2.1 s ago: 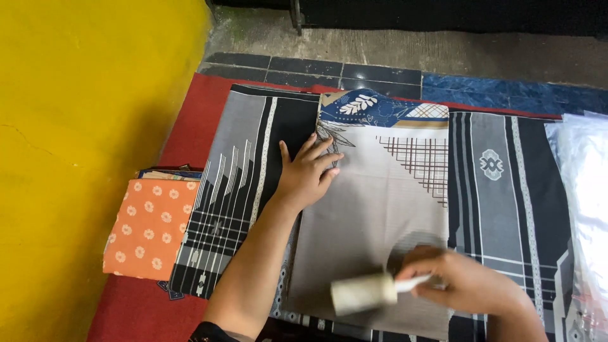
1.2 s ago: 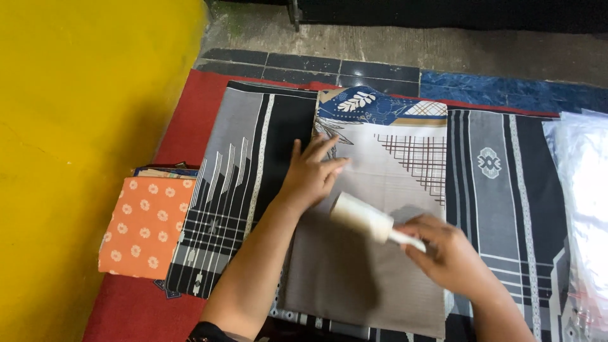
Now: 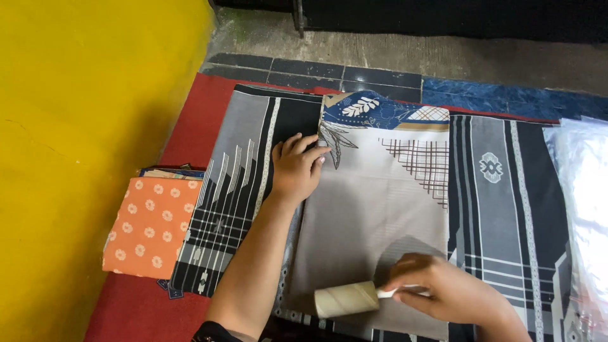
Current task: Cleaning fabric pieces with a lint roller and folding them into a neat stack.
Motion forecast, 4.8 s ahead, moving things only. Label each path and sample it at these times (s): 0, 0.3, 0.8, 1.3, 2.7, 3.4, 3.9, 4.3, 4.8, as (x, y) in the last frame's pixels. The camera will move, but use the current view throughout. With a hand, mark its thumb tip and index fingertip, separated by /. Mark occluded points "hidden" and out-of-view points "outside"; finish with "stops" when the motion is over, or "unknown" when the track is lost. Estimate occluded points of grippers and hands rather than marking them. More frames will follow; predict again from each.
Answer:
white lint roller: (351, 298) (392, 197) (376, 259) (390, 289) (422, 315) (439, 297) (428, 335) (430, 272) (453, 257)
left hand: (321, 158)/(327, 148) (322, 159)/(328, 147) (332, 166)/(331, 150) (352, 176)/(357, 158) (358, 186)/(361, 161) stops
right hand: (397, 300)/(382, 296) (425, 233)/(422, 220) (419, 270)/(402, 258) (434, 293)/(414, 285) (472, 323)/(455, 319) (492, 315)/(471, 307) (476, 341)/(457, 335) (470, 300)/(463, 289) (494, 298)/(488, 283)

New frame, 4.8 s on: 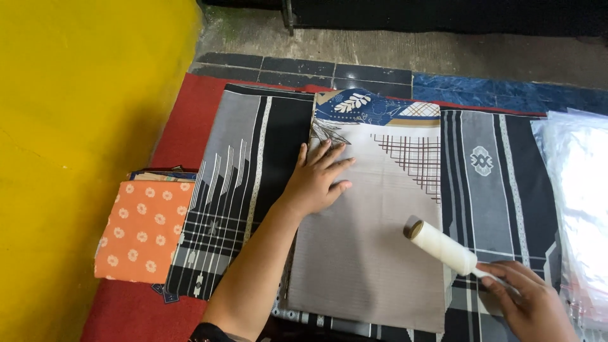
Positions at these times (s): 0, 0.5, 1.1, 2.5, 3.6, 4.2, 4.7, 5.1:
white lint roller: (446, 250) (423, 249) (412, 292) (397, 287) (375, 272) (362, 271) (390, 244) (388, 300)
left hand: (350, 184)/(353, 159) (350, 183)/(352, 158) (384, 222)/(396, 206) (339, 151)/(355, 157) (331, 148)/(350, 153) (366, 195)/(371, 175) (375, 200)/(385, 186) (382, 213)/(392, 191)
right hand: (486, 288)/(480, 274) (462, 276)/(454, 265) (454, 306)/(439, 293) (441, 304)/(423, 292) (421, 293)/(403, 277) (406, 288)/(390, 277) (426, 270)/(417, 257) (435, 315)/(416, 304)

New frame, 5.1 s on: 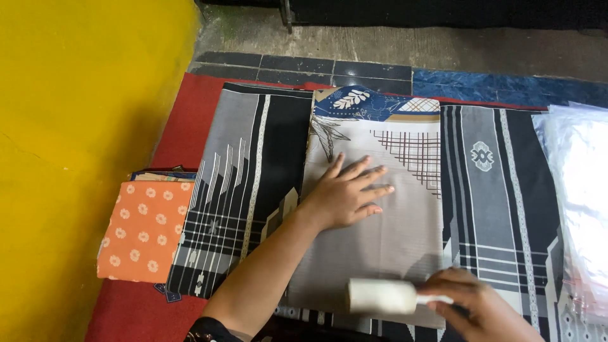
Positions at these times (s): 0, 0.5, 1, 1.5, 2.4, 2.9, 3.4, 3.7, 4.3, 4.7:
white lint roller: (389, 296) (403, 308) (419, 316) (386, 280) (344, 243) (326, 280) (314, 329) (358, 232) (377, 246) (388, 280)
left hand: (381, 209)/(391, 187) (384, 216)/(396, 193) (385, 214)/(396, 193) (335, 151)/(357, 148) (308, 135)/(335, 133) (300, 132)/(331, 132) (307, 133)/(332, 136) (320, 145)/(337, 138) (377, 204)/(387, 187) (378, 207)/(389, 186)
right hand: (435, 311)/(417, 300) (448, 320)/(428, 309) (468, 324)/(445, 317) (431, 298)/(411, 283) (384, 265)/(372, 252) (372, 291)/(356, 286) (363, 329)/(346, 326) (394, 259)/(382, 244) (417, 275)/(404, 259) (431, 296)/(416, 285)

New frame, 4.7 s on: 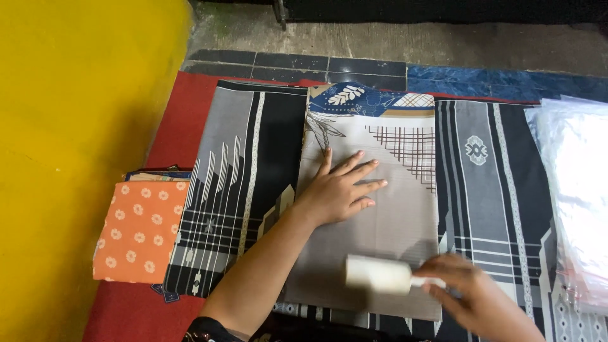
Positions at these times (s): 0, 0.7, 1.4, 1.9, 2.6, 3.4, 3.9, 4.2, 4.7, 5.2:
white lint roller: (384, 276) (426, 245) (432, 264) (390, 239) (344, 245) (313, 300) (327, 179) (344, 177) (364, 168) (383, 216)
left hand: (373, 203)/(384, 182) (373, 199)/(384, 181) (341, 158)/(355, 145) (289, 126)/(317, 121) (278, 123)/(311, 120) (263, 117)/(297, 114) (244, 116)/(276, 108) (245, 118)/(270, 111) (309, 137)/(311, 127) (317, 143)/(321, 133)
right hand: (427, 290)/(412, 280) (465, 272)/(457, 261) (473, 296)/(464, 286) (426, 267)/(420, 254) (384, 269)/(370, 254) (360, 296)/(345, 295) (360, 192)/(356, 187) (377, 194)/(372, 188) (395, 185)/(392, 179) (422, 234)/(413, 219)

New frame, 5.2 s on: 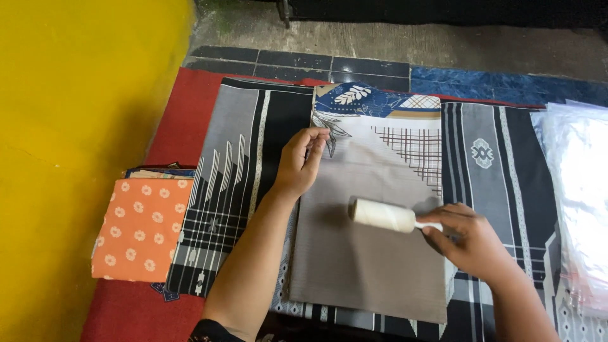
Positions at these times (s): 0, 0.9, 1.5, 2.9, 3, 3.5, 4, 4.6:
white lint roller: (388, 217) (411, 179) (422, 189) (365, 205) (371, 180) (340, 222) (354, 141) (332, 150)
left hand: (323, 142)/(327, 132) (433, 263)/(416, 264) (406, 341)/(436, 303) (396, 337)/(433, 315) (393, 334)/(433, 317) (383, 332)/(416, 315) (382, 330)/(413, 318) (364, 335)/(397, 307)
right hand: (428, 236)/(418, 220) (447, 207)/(443, 194) (460, 214)/(455, 203) (404, 220)/(395, 210) (408, 197)/(401, 187) (382, 235)/(372, 225) (386, 162)/(382, 154) (364, 168)/(357, 162)

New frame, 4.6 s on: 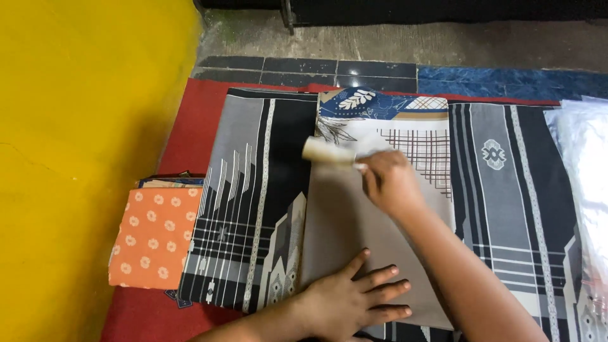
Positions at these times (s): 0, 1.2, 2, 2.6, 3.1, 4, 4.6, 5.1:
white lint roller: (333, 154) (352, 233) (384, 237) (413, 257) (428, 321) (448, 222) (438, 120) (388, 215)
left hand: (373, 339)/(406, 309) (329, 159)/(335, 151) (357, 191)/(364, 166) (401, 191)/(410, 168) (400, 201)/(410, 174) outside/(455, 314) (416, 341)/(452, 329) (417, 335)/(453, 316)
right hand: (366, 170)/(359, 165) (393, 248)/(393, 254) (426, 260)/(415, 249) (458, 278)/(448, 268) (478, 334)/(463, 330) (487, 251)/(480, 235) (472, 146)/(466, 133) (433, 232)/(420, 220)

